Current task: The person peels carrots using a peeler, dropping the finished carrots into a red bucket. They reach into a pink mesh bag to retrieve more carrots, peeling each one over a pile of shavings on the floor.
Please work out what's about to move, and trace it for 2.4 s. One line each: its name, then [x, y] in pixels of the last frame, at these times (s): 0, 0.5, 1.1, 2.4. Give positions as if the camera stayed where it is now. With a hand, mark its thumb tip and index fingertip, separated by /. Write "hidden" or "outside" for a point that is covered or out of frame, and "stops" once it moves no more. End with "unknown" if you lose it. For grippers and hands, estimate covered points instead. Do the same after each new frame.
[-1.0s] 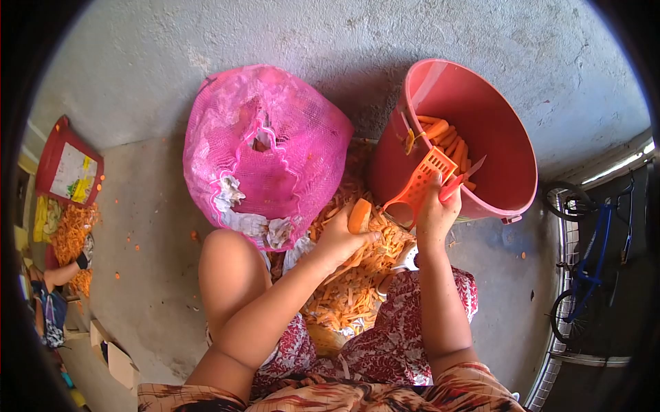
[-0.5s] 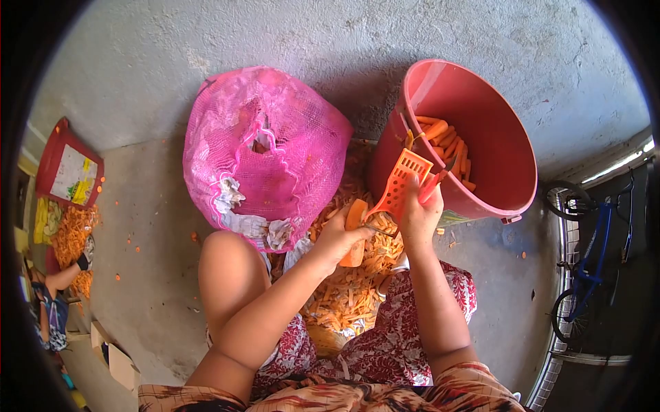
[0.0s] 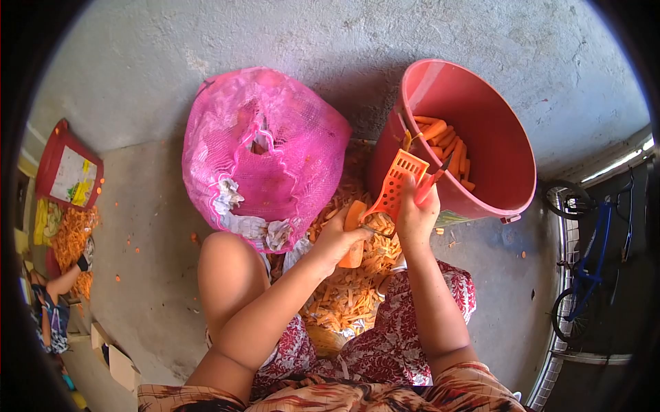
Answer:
left hand: [368, 231]/[362, 207] [369, 231]/[364, 210] [369, 231]/[365, 211] [339, 200]/[354, 205]

